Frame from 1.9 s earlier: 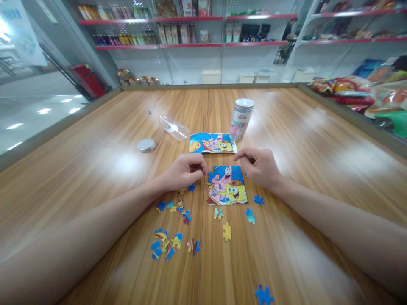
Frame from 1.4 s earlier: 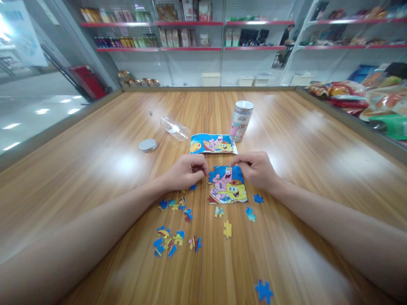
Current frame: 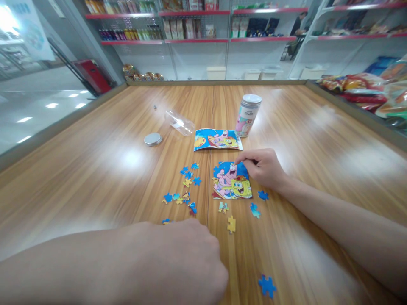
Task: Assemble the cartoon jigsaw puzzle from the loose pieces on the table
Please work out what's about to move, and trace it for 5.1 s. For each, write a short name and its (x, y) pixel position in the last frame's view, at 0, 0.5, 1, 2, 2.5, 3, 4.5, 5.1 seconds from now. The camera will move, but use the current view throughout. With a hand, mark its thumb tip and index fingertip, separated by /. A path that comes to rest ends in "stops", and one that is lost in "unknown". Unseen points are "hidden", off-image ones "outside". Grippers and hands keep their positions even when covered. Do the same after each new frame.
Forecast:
left hand: (203, 294)/(200, 300) (201, 210)/(180, 216) (192, 187)/(177, 187) (204, 181)/(203, 185) (199, 176)/(202, 183) (197, 161)/(200, 161) (192, 173)/(201, 182) (194, 178)/(198, 186)

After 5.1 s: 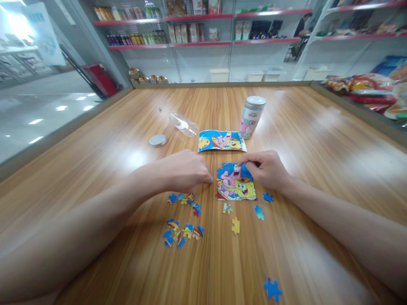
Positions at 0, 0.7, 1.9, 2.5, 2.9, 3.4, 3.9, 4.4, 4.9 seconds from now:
left hand: (198, 179)/(201, 186) (197, 194)/(197, 199) (196, 161)/(192, 162) (202, 177)/(207, 186) (199, 162)/(206, 159) (205, 180)/(207, 188) (201, 182)/(199, 189) (202, 187)/(201, 194) (206, 180)/(209, 186)

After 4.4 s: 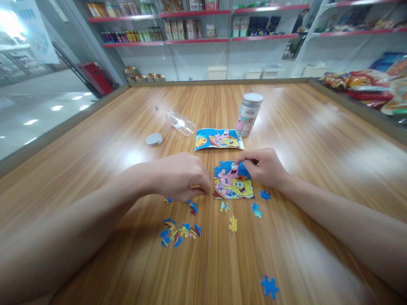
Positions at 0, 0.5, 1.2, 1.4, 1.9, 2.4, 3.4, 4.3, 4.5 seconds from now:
blue knobbed puzzle piece: (169, 200) (169, 200) (169, 200) (169, 200) (169, 200) (169, 200) (169, 200) (185, 189) (187, 191)
left hand: (200, 186)/(198, 192) (203, 178)/(207, 185) (200, 176)/(205, 183) (202, 171)/(205, 175) (201, 156)/(204, 148) (216, 189)/(223, 165) (193, 162)/(194, 163) (190, 183)/(181, 182) (185, 195)/(182, 186)

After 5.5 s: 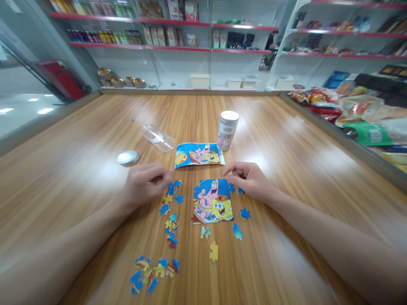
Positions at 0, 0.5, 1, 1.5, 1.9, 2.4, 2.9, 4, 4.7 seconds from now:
small blue puzzle piece: (178, 183) (178, 183) (178, 183) (178, 183) (178, 183) (179, 182) (179, 184) (193, 184) (195, 187)
left hand: (171, 174)/(160, 183) (183, 194)/(197, 188) (182, 198)/(199, 193) (180, 192)/(195, 188) (165, 171)/(174, 173) (172, 179)/(178, 180) (179, 189)/(178, 187) (191, 185)/(189, 181) (184, 182)/(197, 186)
right hand: (229, 178)/(224, 177) (222, 200)/(217, 198) (217, 232)/(218, 236) (214, 260)/(228, 249) (214, 209)/(212, 205) (215, 209)/(215, 209) (215, 209)/(216, 210) (213, 215)/(218, 217) (211, 214)/(215, 216)

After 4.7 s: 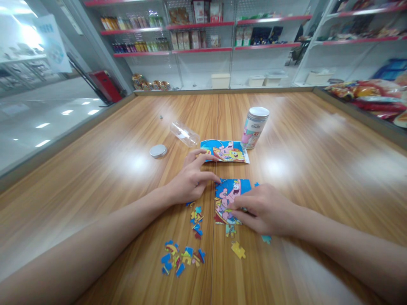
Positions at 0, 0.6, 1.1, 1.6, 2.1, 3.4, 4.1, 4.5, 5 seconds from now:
small blue puzzle piece: (218, 183) (219, 181) (211, 177) stops
blue puzzle piece: hidden hidden hidden (195, 181) (196, 179) (204, 187) (217, 178) stops
left hand: (207, 178)/(220, 182) (216, 183)/(219, 180) (209, 172)/(212, 171) (193, 182)/(192, 180) (195, 185)/(196, 185) (201, 190)/(201, 190) (215, 178)/(218, 176) (216, 180)/(218, 174) (215, 180)/(219, 180)

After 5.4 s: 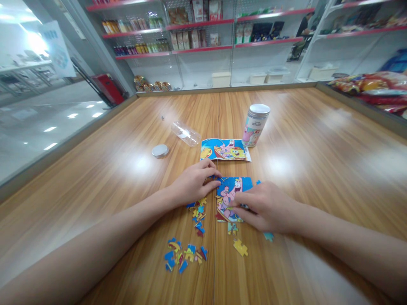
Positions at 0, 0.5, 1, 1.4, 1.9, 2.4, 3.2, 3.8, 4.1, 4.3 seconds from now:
blue puzzle piece with pale back: hidden hidden hidden hidden hidden (271, 188) (268, 186) (265, 181) (252, 175) (252, 175)
blue puzzle piece: (220, 180) (213, 189) hidden hidden hidden hidden hidden hidden hidden hidden
left hand: (219, 182)/(223, 177) (214, 188)/(214, 188) (204, 189)/(210, 190) (206, 187)/(202, 186) (206, 192)/(205, 190) (205, 190)/(207, 192) (211, 195)/(222, 194) (210, 195)/(225, 195) stops
right hand: (236, 211)/(238, 210) (241, 201)/(241, 202) (245, 183)/(248, 185) (245, 184)/(249, 186) (245, 185)/(248, 187) (262, 152)/(269, 161) (268, 195)/(275, 186) (267, 192)/(273, 182) (274, 200)/(275, 183) (275, 216)/(281, 201)

